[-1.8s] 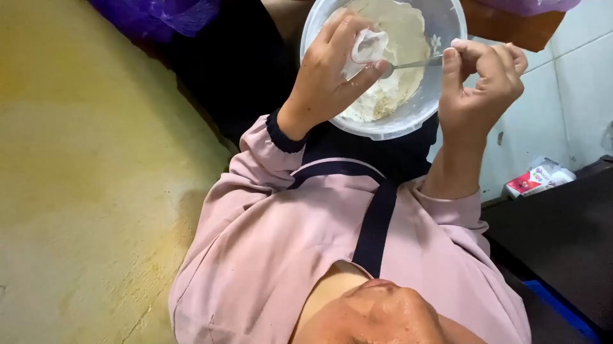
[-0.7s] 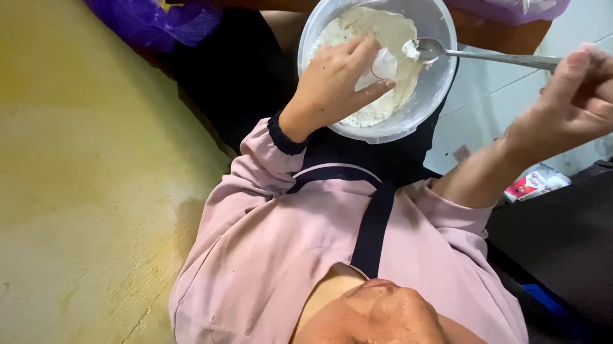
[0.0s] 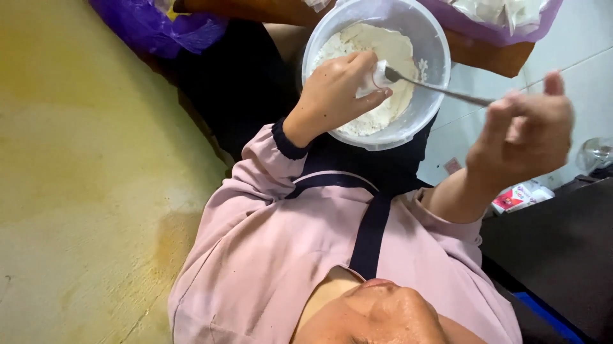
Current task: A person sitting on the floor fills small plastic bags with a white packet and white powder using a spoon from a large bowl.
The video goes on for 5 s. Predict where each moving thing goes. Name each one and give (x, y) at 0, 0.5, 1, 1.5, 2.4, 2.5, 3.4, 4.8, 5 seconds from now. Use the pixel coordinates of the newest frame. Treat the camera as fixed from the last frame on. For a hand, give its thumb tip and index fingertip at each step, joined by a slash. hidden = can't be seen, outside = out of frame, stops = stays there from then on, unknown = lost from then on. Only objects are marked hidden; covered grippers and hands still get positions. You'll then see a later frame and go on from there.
long metal spoon: (450, 94) (421, 108) (418, 108) (469, 86) (409, 71) (411, 71) (411, 74) (421, 81) (419, 83)
left hand: (386, 88)/(370, 66) (387, 83)/(372, 64) (390, 86)/(379, 62) (389, 89)/(380, 60) (387, 94)/(384, 60) (389, 96)/(384, 59) (386, 95)/(386, 60) (388, 92)/(378, 61) (390, 92)/(379, 58)
right hand: (504, 97)/(508, 98) (445, 128)/(467, 129) (447, 126)/(446, 122) (523, 125)/(530, 102) (432, 71)/(425, 61) (431, 70)/(426, 62) (429, 73)/(422, 64) (438, 75)/(440, 73) (436, 73)/(436, 70)

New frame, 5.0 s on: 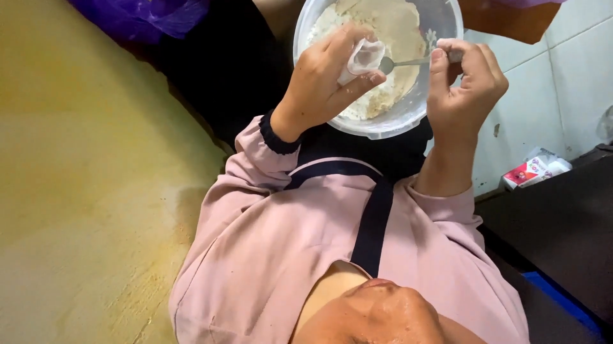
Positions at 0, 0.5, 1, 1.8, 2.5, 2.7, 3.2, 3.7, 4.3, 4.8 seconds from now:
long metal spoon: (419, 62) (413, 64) (470, 51) (440, 89) (406, 47) (404, 45) (405, 45) (430, 52) (409, 62) (401, 71)
left hand: (385, 76)/(371, 36) (386, 77)/(369, 33) (386, 80)/(369, 40) (387, 77)/(365, 45) (388, 81)/(373, 41) (386, 81)/(370, 39) (385, 81)/(369, 34) (375, 63)/(366, 30) (378, 70)/(367, 28) (379, 73)/(365, 31)
right hand: (438, 50)/(438, 47) (437, 48)/(438, 44) (537, 48)/(530, 44) (479, 113)/(487, 117) (431, 52)/(433, 49) (424, 49)/(426, 47) (426, 48)/(427, 46) (460, 57)/(459, 56) (426, 54)/(426, 51) (420, 61)/(420, 57)

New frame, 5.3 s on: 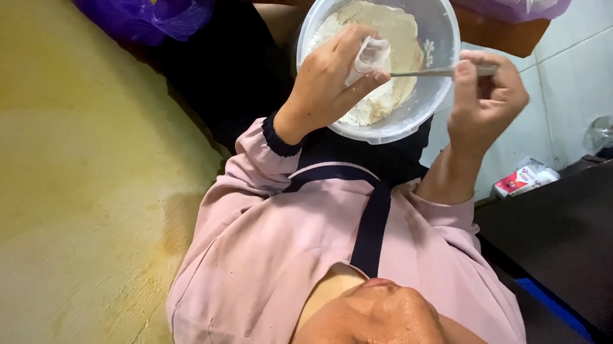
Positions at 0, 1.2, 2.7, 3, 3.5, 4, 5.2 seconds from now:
long metal spoon: (429, 73) (436, 97) (399, 70) stops
right hand: (463, 64)/(463, 60) (471, 121)/(473, 125) (403, 72)/(405, 65) stops

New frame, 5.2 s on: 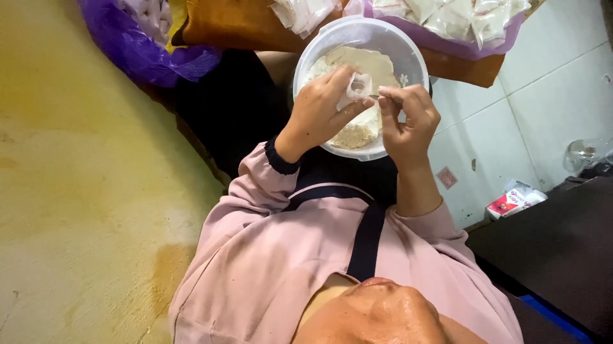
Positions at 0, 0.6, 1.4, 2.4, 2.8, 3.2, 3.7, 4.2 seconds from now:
long metal spoon: (377, 96) (380, 96) (409, 94) (402, 98) (402, 100) (441, 92) (417, 112) (444, 96)
right hand: (380, 96)/(381, 91) (384, 97)/(385, 91) (419, 90)/(418, 86) (418, 88)/(417, 87) (417, 91)/(417, 89) (493, 91)/(487, 90) (452, 121)/(454, 122) (486, 130)/(482, 126)

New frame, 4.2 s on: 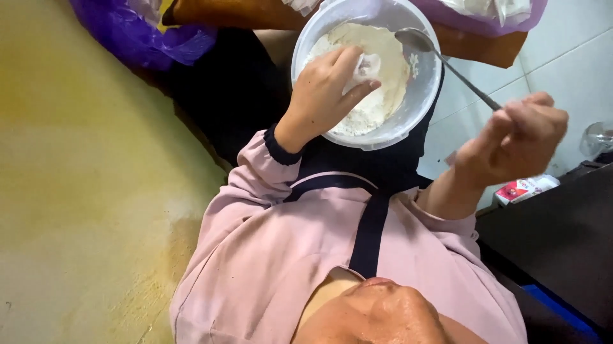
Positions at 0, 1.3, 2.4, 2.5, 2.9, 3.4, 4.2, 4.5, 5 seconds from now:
long metal spoon: (460, 76) (402, 70) (399, 76) (399, 76) (398, 76) (400, 78) (405, 81) (409, 82) (408, 73)
small clear plastic bag: (365, 70) (365, 70) (363, 72) (363, 72) (361, 73) (360, 75) (366, 83) (370, 85) (373, 87)
left hand: (378, 83)/(361, 55) (381, 87)/(363, 54) (378, 89)/(360, 63) (378, 89)/(360, 64) (378, 90)/(358, 64) (380, 93)/(357, 70) (383, 102)/(362, 77) (385, 106)/(370, 78) (389, 104)/(375, 72)
right hand: (505, 116)/(501, 111) (412, 69)/(414, 65) (413, 71)/(410, 68) (413, 71)/(410, 68) (411, 72)/(407, 70) (411, 76)/(406, 72) (416, 81)/(412, 77) (422, 82)/(418, 77) (432, 72)/(426, 67)

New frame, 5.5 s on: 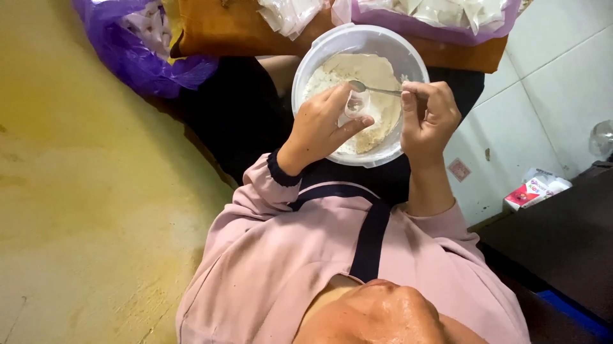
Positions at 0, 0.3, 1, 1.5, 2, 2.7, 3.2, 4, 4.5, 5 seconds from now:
long metal spoon: (387, 91) (387, 91) (385, 92) (424, 100) (412, 101) (422, 101) (440, 93) (436, 102) (418, 118) (420, 106)
left hand: (373, 120)/(356, 94) (372, 121)/(357, 92) (371, 120)/(356, 91) (361, 113)/(351, 91) (366, 118)/(353, 90) stops
right hand: (408, 88)/(403, 88) (408, 89)/(403, 87) (405, 88)/(400, 87) (436, 93)/(436, 90) (421, 93)/(418, 91) (445, 90)/(441, 89) (489, 82)/(480, 79) (501, 98)/(493, 98) (460, 135)/(457, 133) (439, 99)/(438, 99)

